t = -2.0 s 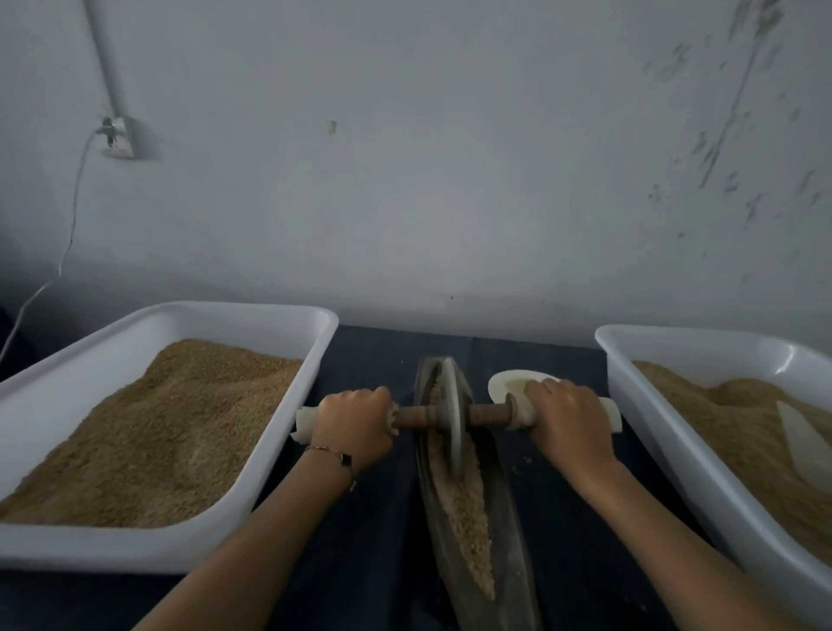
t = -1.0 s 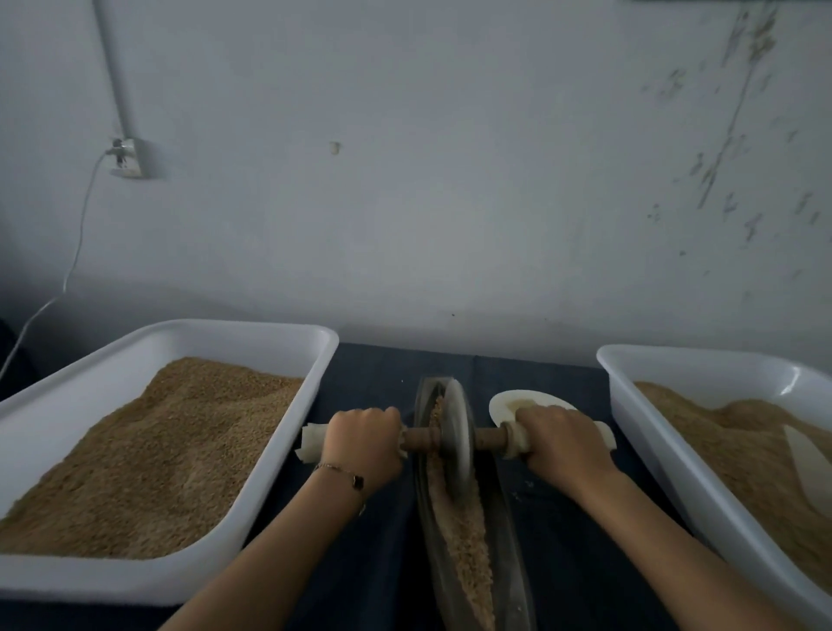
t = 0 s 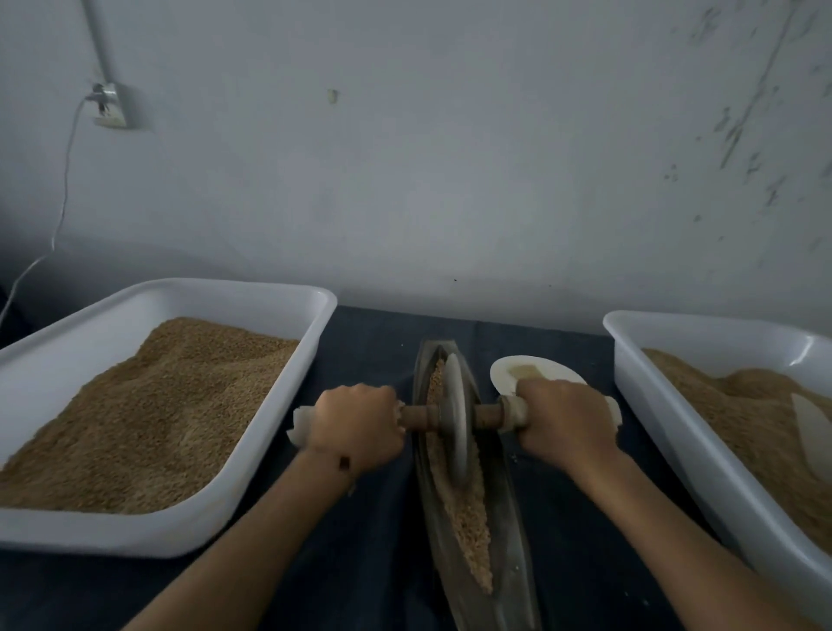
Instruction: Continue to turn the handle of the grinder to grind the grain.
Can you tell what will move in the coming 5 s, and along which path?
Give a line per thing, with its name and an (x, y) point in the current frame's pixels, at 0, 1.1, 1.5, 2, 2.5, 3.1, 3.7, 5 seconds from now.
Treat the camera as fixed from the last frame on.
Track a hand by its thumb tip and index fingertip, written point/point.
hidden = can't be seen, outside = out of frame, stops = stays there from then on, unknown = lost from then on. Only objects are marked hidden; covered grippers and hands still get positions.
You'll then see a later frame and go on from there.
metal grinding wheel with wooden handles: (456, 416) (484, 461) (461, 412) (476, 449) (455, 400) (470, 462) (467, 420) (472, 465)
left hand: (398, 413)/(384, 420) (403, 457)/(395, 456) (402, 404)/(387, 411) (401, 457)/(396, 449) (400, 397)/(388, 402) (383, 491)/(392, 445) (402, 406)/(394, 408) (377, 451)/(377, 465)
right hand: (526, 424)/(527, 415) (547, 478)/(550, 467) (525, 418)/(526, 411) (542, 474)/(533, 451) (528, 397)/(517, 397) (568, 517)/(548, 437) (536, 456)/(524, 400) (553, 446)/(553, 439)

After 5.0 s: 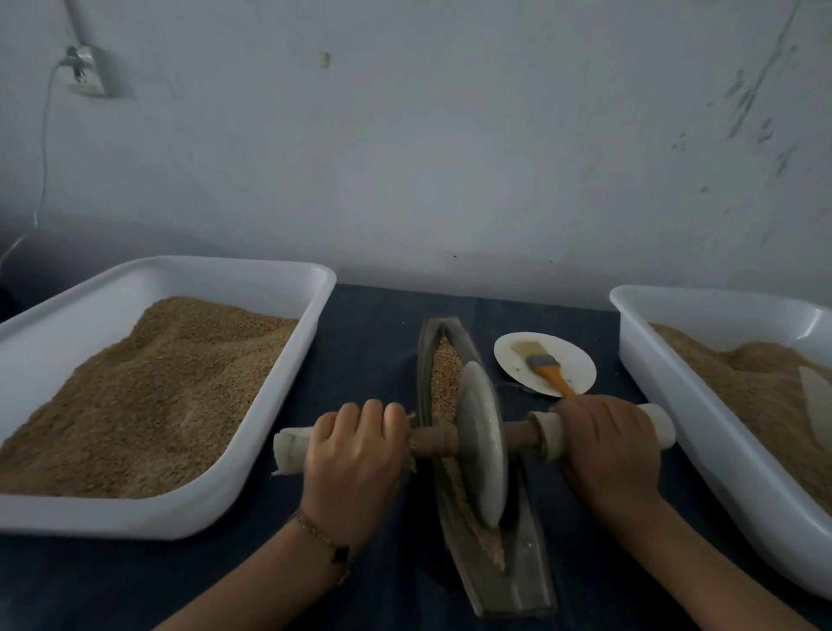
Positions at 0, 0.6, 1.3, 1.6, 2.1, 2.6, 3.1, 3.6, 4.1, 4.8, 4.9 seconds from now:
metal grinding wheel with wooden handles: (480, 441) (491, 464) (461, 378) (483, 446) (459, 360) (499, 454) (458, 358) (483, 432) (460, 373) stops
left hand: (383, 429)/(383, 443) (390, 454)/(386, 461) (393, 399)/(385, 401) (388, 433)/(382, 451) (390, 396)/(389, 397) (388, 444)/(394, 455) (392, 387)/(387, 382) (400, 435)/(395, 436) (401, 383)/(389, 390) (412, 367)/(394, 378) (412, 362)/(393, 374)
right hand: (561, 422)/(561, 414) (582, 451)/(582, 420) (527, 384)/(526, 386) (560, 427)/(566, 424) (522, 380)/(518, 374) (543, 477)/(552, 450) (523, 379)/(516, 372) (557, 458)/(558, 438) (526, 379)/(528, 378) (523, 377)/(527, 382) (516, 371)/(520, 379)

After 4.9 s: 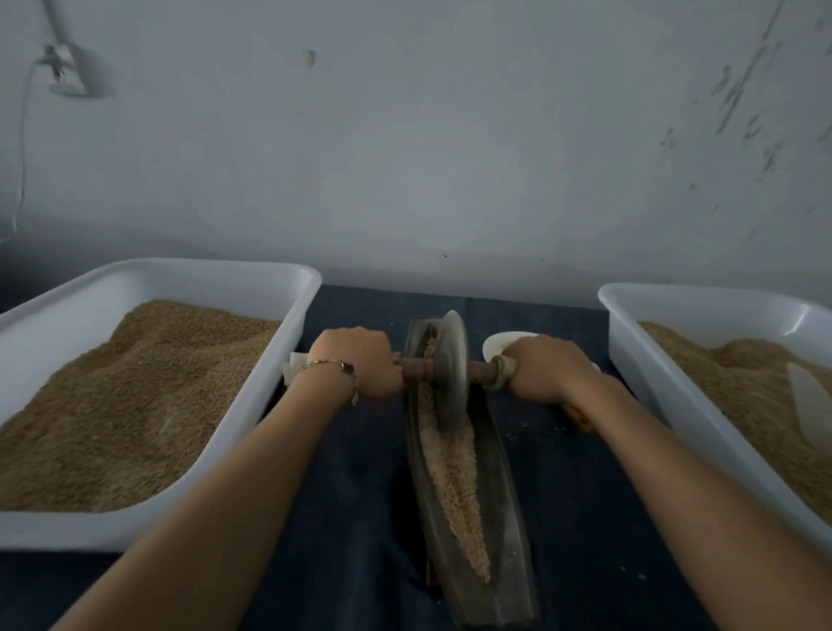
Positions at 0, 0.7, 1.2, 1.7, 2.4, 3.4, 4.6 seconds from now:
metal grinding wheel with wooden handles: (451, 370) (443, 391) (456, 430) (458, 381) (465, 425) (469, 412) (453, 377)
left hand: (398, 364)/(378, 376) (387, 394)/(370, 400) (379, 424)/(367, 433) (373, 385)/(375, 386) (359, 433)/(378, 347) (392, 395)/(381, 389) (383, 371)/(369, 372)
right hand: (504, 371)/(508, 379) (519, 396)/(524, 383) (553, 444)/(544, 403) (523, 385)/(526, 377) (549, 460)/(542, 415) (532, 444)/(530, 436) (518, 387)/(521, 377)

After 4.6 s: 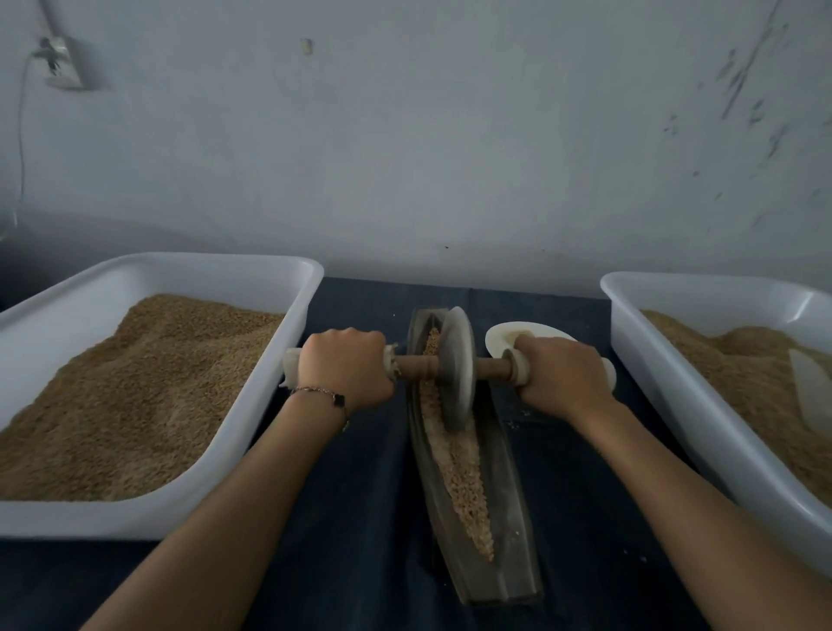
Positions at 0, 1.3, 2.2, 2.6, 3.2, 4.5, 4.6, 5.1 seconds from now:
metal grinding wheel with wooden handles: (456, 367) (471, 420) (450, 396) (470, 434) (457, 377) (469, 434) (468, 417) (464, 396)
left hand: (387, 362)/(373, 363) (371, 443)/(367, 423) (366, 405)/(355, 400) (367, 443)/(354, 442) (369, 376)/(363, 370) (352, 426)/(342, 443) (360, 411)/(352, 423) (369, 390)/(358, 391)
right hand: (521, 376)/(523, 366) (564, 435)/(555, 411) (545, 389)/(541, 377) (563, 425)/(572, 420) (541, 383)/(539, 367) (575, 417)/(577, 409) (559, 414)/(565, 406) (556, 400)/(553, 380)

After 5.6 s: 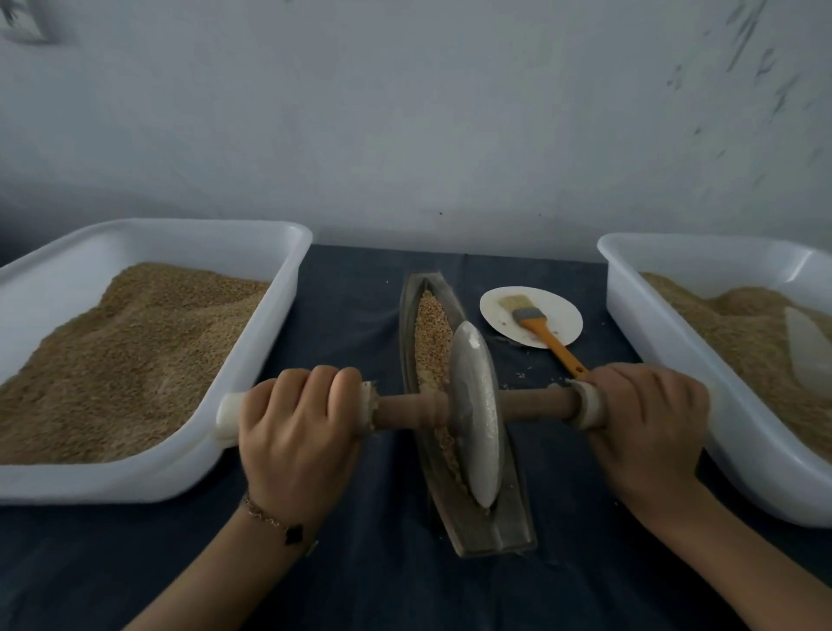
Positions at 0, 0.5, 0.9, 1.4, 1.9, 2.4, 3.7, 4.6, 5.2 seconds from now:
metal grinding wheel with wooden handles: (474, 410) (441, 326) (436, 308) (467, 387) (437, 317) (468, 397) (443, 354) (465, 396) (453, 356)
left hand: (340, 379)/(337, 396) (358, 340)/(351, 346) (346, 345)/(346, 348) (354, 358)/(348, 377) (366, 322)/(355, 332) (365, 409)/(357, 402) (367, 360)/(357, 358) (359, 431)/(350, 407) (359, 386)/(353, 367)
right hand: (590, 393)/(593, 375) (525, 327)/(527, 324) (526, 325)/(524, 321) (565, 406)/(565, 387) (525, 315)/(520, 315) (573, 439)/(564, 403) (529, 357)/(528, 339) (568, 402)/(567, 387) (542, 363)/(540, 339)

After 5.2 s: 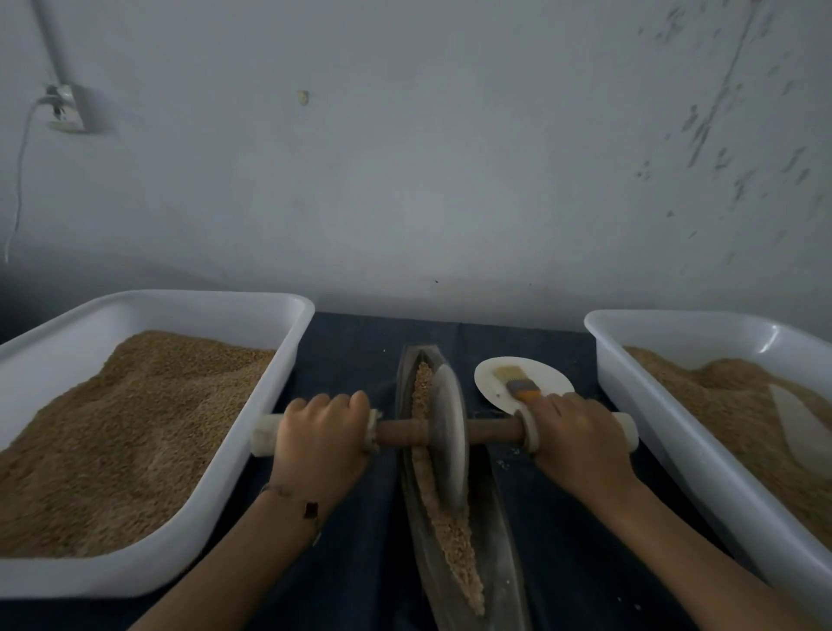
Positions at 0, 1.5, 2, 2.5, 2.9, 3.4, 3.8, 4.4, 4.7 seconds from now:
metal grinding wheel with wooden handles: (449, 433) (439, 396) (454, 492) (441, 398) (459, 482) (437, 395) (469, 476) (431, 410) (459, 473)
left hand: (354, 464)/(349, 446) (373, 391)/(360, 402) (357, 491)/(342, 506) (379, 392)/(363, 390) (355, 506)/(346, 498) (371, 397)/(357, 406) (366, 498)/(359, 472) (366, 418)/(353, 424) (363, 505)/(352, 485)
right hand: (537, 440)/(534, 415) (500, 400)/(502, 400) (548, 484)/(546, 471) (498, 397)/(499, 389) (552, 488)/(547, 452) (498, 397)/(502, 394) (556, 525)/(549, 489) (503, 402)/(505, 392) (549, 479)/(548, 460)

